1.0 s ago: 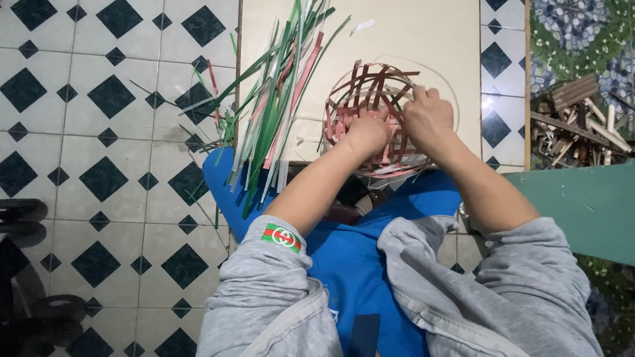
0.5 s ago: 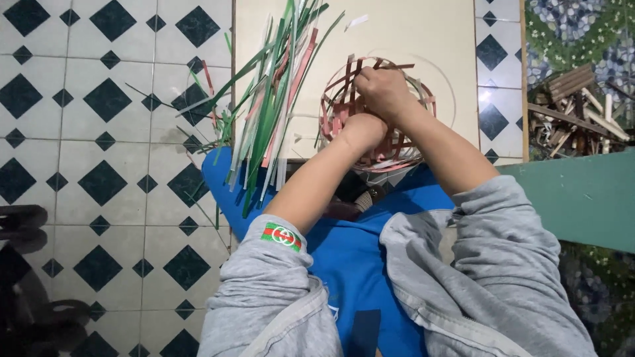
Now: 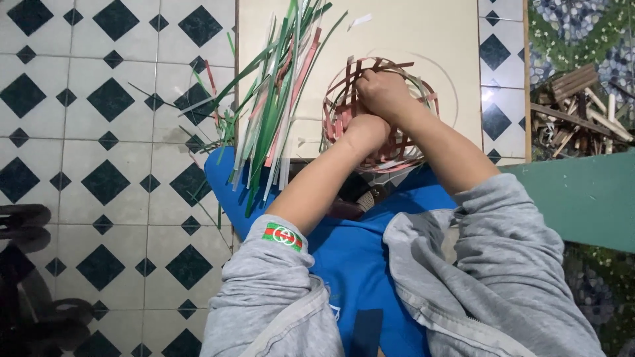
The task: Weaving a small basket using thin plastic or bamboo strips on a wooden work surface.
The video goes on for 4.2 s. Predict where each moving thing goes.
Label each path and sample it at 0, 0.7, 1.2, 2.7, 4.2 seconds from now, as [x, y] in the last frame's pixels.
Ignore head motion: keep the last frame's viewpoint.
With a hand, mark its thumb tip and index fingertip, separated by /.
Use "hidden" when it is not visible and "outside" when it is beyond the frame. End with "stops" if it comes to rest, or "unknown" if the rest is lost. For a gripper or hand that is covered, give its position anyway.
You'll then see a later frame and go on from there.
left hand: [371, 144]/[375, 143] [372, 151]/[381, 131] [374, 151]/[380, 135] [393, 139]/[385, 133] [375, 157]/[395, 122]
right hand: [362, 90]/[367, 88] [383, 76]/[380, 78] [382, 81]/[378, 76] [479, 127]/[483, 118] [417, 145]/[425, 118]

